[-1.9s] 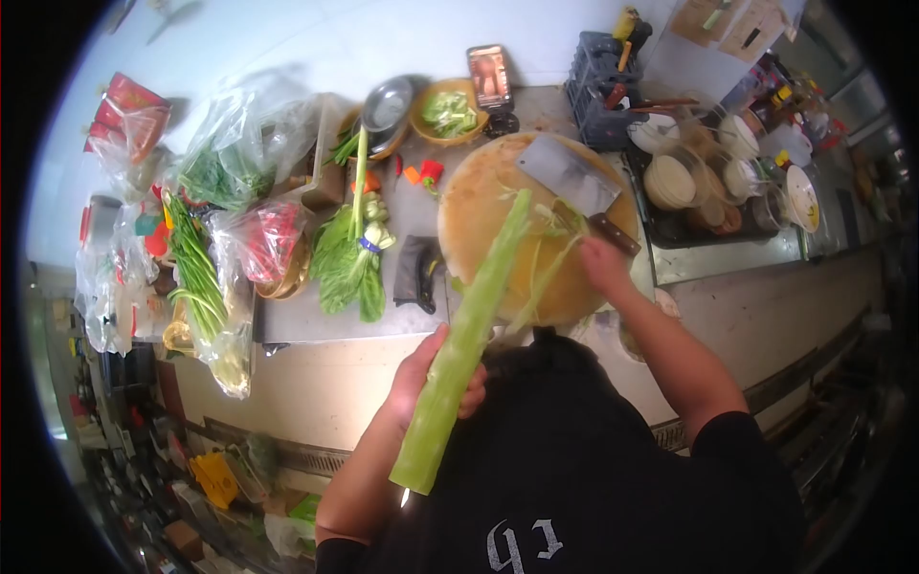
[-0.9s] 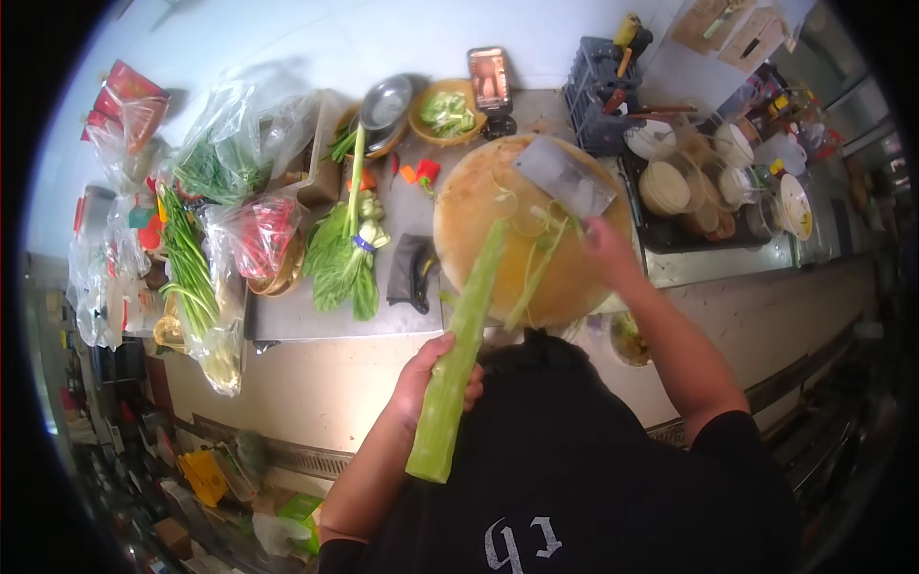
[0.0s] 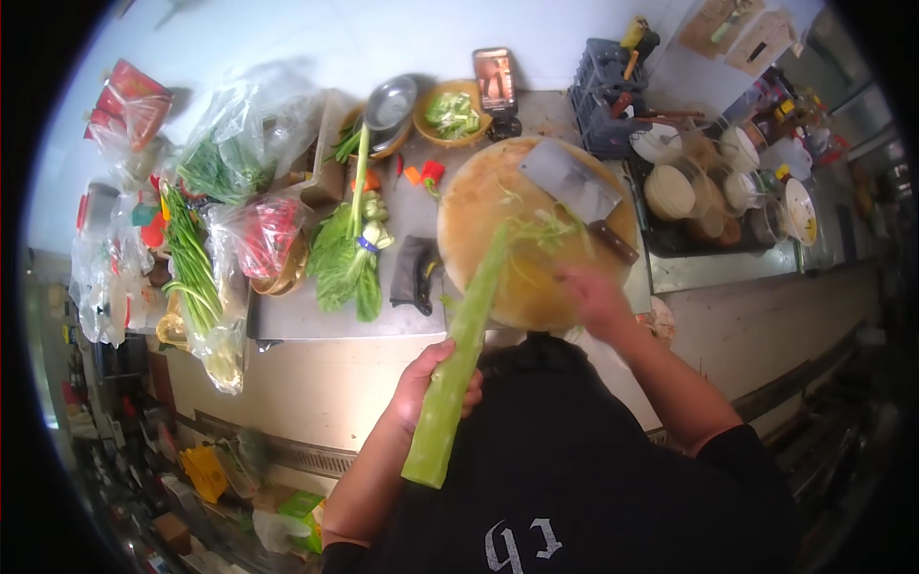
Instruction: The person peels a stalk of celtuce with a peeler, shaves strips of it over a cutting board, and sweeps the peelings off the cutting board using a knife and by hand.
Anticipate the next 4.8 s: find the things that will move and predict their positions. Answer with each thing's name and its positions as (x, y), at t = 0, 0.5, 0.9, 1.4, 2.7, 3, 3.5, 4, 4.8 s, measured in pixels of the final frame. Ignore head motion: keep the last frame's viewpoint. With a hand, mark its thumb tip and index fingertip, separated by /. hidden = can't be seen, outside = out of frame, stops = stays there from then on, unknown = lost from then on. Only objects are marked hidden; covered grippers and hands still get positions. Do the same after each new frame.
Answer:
metal peeler knife: (546, 263) (564, 235) (514, 244) (436, 376) (541, 263) (555, 247) (475, 317) (563, 229) (575, 227)
left hand: (443, 339)/(482, 344) (429, 349)/(462, 367) (424, 349)/(471, 352) (444, 311)/(485, 320) (457, 326)/(503, 340) (453, 325)/(499, 338) (462, 322)/(490, 352) (447, 331)/(499, 346) (457, 328)/(501, 347)
right hand: (571, 282)/(565, 265) (574, 249)/(569, 237) (543, 273)/(533, 261) (493, 387)/(466, 370) (556, 276)/(553, 261) (572, 265)/(566, 262) (518, 335)/(501, 314) (577, 244)/(571, 239) (570, 247)/(580, 228)

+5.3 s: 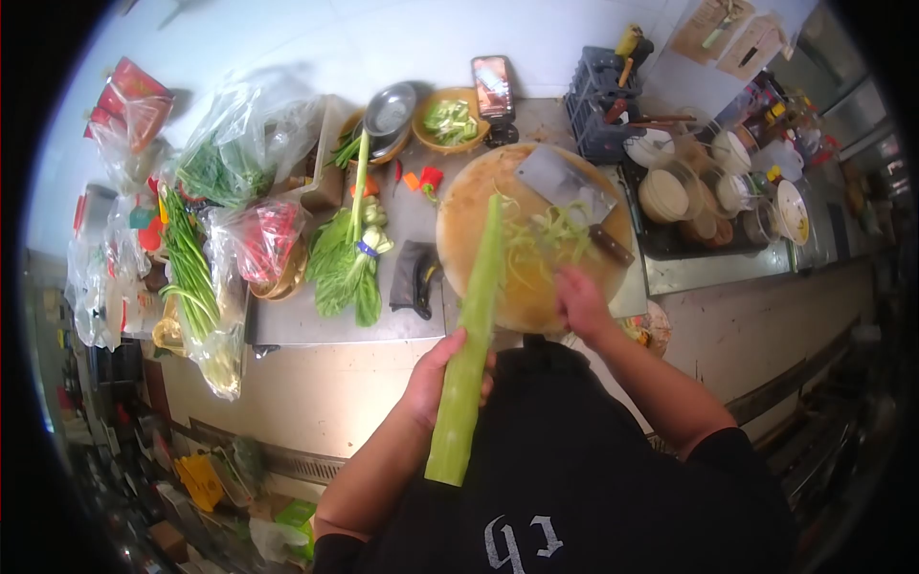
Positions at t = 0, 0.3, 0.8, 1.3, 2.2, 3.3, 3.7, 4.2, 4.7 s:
celtuce stalk: (471, 342) (470, 344) (472, 349) (477, 351) (480, 344) (490, 338) (483, 336) (477, 338) (476, 338)
metal peeler knife: (551, 258) (496, 280) (476, 321) (560, 231) (577, 213) (526, 261) (559, 240) (495, 288) (549, 231)
left hand: (457, 329)/(487, 348) (450, 322)/(487, 340) (455, 321)/(496, 331) (459, 326)/(497, 341) (461, 323)/(497, 346) (474, 309)/(505, 336) (467, 312)/(498, 330) (460, 316)/(497, 339) (460, 313)/(499, 327)
right hand: (559, 277)/(550, 273) (533, 300)/(524, 277) (522, 332)/(507, 307) (578, 252)/(575, 242) (594, 242)/(591, 229) (538, 297)/(541, 265) (557, 269)/(564, 243) (531, 305)/(519, 287) (574, 257)/(567, 241)

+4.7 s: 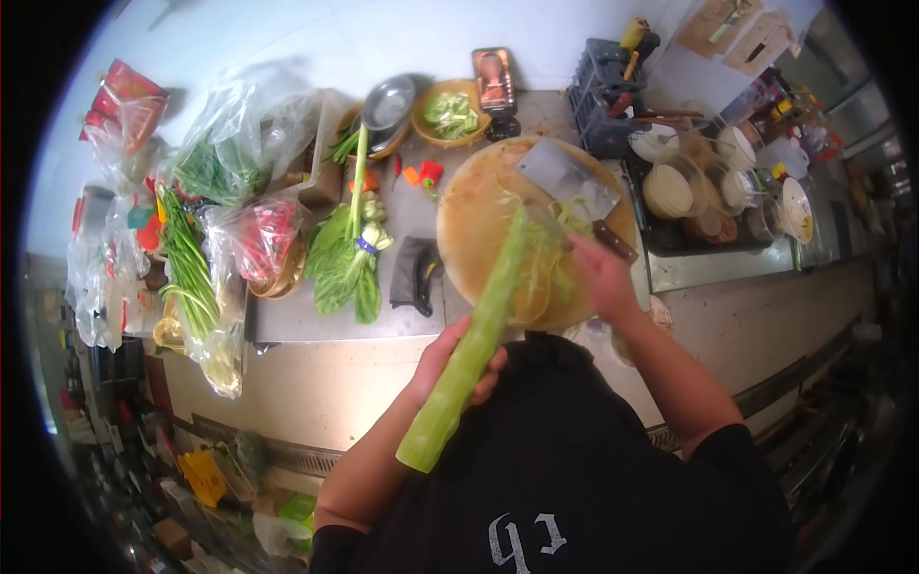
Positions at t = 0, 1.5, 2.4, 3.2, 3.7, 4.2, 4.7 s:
metal peeler knife: (551, 230) (474, 336) (473, 337) (506, 283) (578, 229) (574, 236) (515, 269)
left hand: (461, 315)/(500, 329) (470, 310)/(507, 331) (472, 311)/(509, 331) (482, 314)/(514, 341) (467, 316)/(505, 340) (468, 323)/(504, 351) (468, 315)/(509, 323)
right hand: (577, 256)/(570, 239) (524, 356)/(503, 336) (527, 358)/(509, 337) (550, 302)/(538, 285) (588, 250)/(581, 247) (586, 253)/(584, 240) (549, 296)/(539, 278)

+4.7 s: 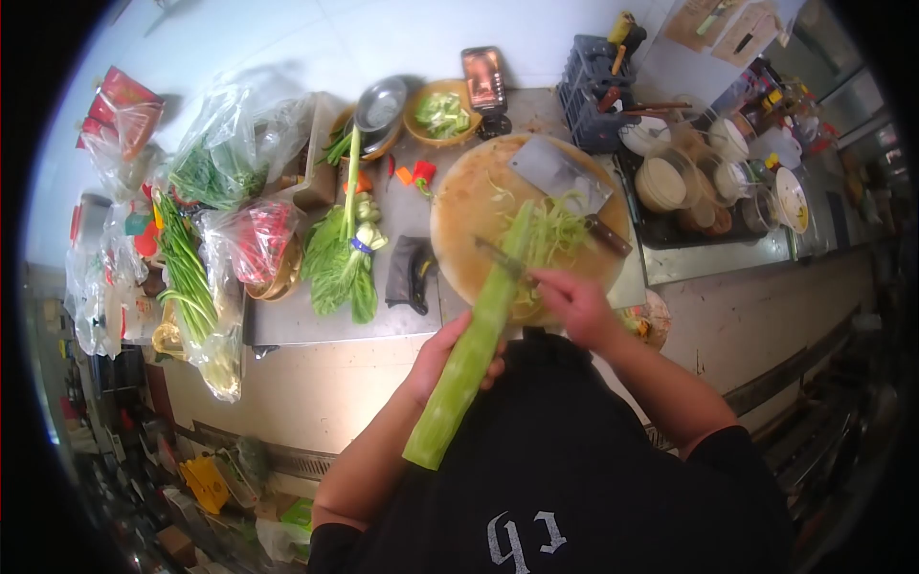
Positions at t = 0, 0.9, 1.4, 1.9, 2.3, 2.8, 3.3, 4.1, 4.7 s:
metal peeler knife: (507, 263) (539, 261) (519, 261) (498, 283) (579, 237) (579, 321) (544, 263) (566, 245) (464, 360)
left hand: (461, 309)/(502, 317) (469, 311)/(509, 318) (469, 314)/(505, 330) (470, 310)/(510, 318) (463, 310)/(509, 317) (450, 307)/(484, 315) (451, 306)/(486, 318) (470, 300)/(508, 309) (474, 298)/(505, 310)
right hand: (542, 288)/(531, 271) (558, 284)/(548, 274) (547, 288)/(540, 271) (538, 302)/(526, 280) (587, 253)/(582, 247) (585, 325)/(592, 323) (564, 274)/(566, 290) (577, 259)/(572, 249) (524, 375)/(501, 355)

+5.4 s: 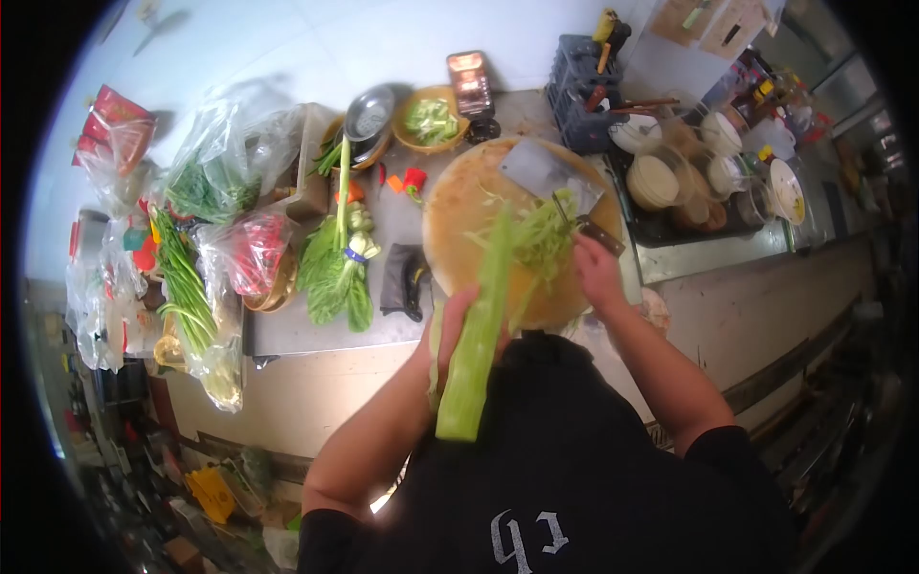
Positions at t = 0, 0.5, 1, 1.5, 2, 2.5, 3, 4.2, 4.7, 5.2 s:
celtuce stalk: (482, 326) (531, 275) (498, 284) (484, 283) (468, 308) (473, 335) (472, 334) (497, 246) (477, 272) (476, 303)
metal peeler knife: (566, 220) (507, 222) (469, 247) (514, 214) (508, 249) (503, 272) (526, 264) (514, 237) (538, 225) (479, 294)
left hand: (473, 280)/(501, 306) (531, 247)/(541, 247) (489, 261)/(505, 258) (473, 255)/(487, 260) (454, 273)/(490, 287) (459, 296)/(489, 315) (456, 298)/(488, 313) (518, 250)/(483, 230) (459, 253)/(489, 269) (461, 280)/(496, 287)
right hand: (575, 250)/(572, 239) (520, 276)/(529, 256) (488, 294)/(495, 276) (506, 275)/(520, 273) (546, 275)/(539, 252) (537, 293)/(524, 280) (543, 286)/(529, 282) (522, 282)/(527, 246) (563, 251)/(561, 229) (521, 317)/(507, 296)

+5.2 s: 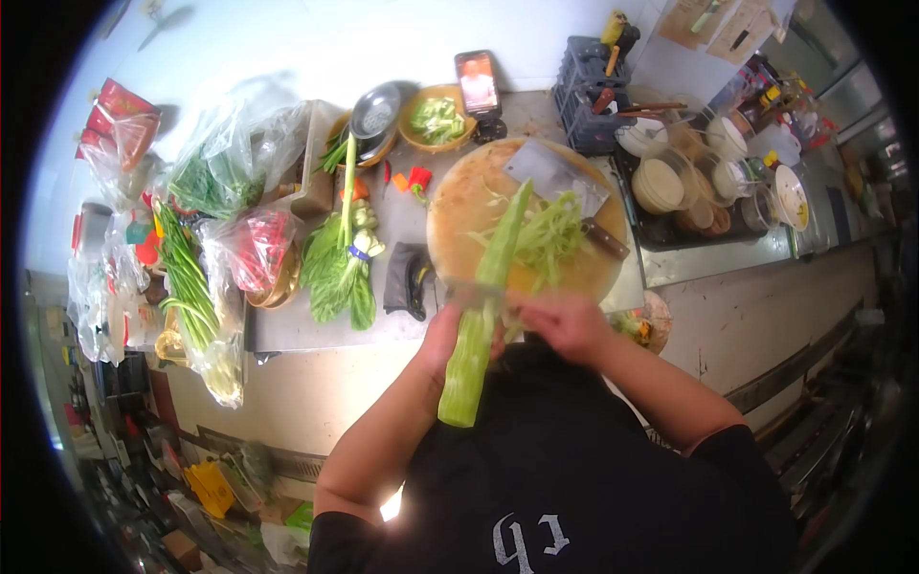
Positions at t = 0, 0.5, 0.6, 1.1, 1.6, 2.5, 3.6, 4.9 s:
celtuce stalk: (481, 304) (475, 310) (472, 310) (459, 322) (464, 324) (477, 327) (478, 326) (467, 334)
metal peeler knife: (484, 296) (533, 224) (490, 252) (550, 236) (569, 233) (495, 295) (469, 321) (522, 250)
left hand: (466, 281)/(501, 289) (458, 284)/(497, 293) (457, 285)/(498, 294) (444, 296)/(495, 304) (447, 306)/(506, 312) (486, 372)/(498, 310) (490, 367)/(493, 302) (462, 369)/(486, 321)
right hand: (526, 320)/(512, 298) (549, 261)/(548, 244) (533, 283)/(530, 252) (570, 265)/(567, 247) (576, 260)/(575, 244) (536, 317)/(526, 293) (519, 349)/(506, 322) (551, 282)/(546, 262)

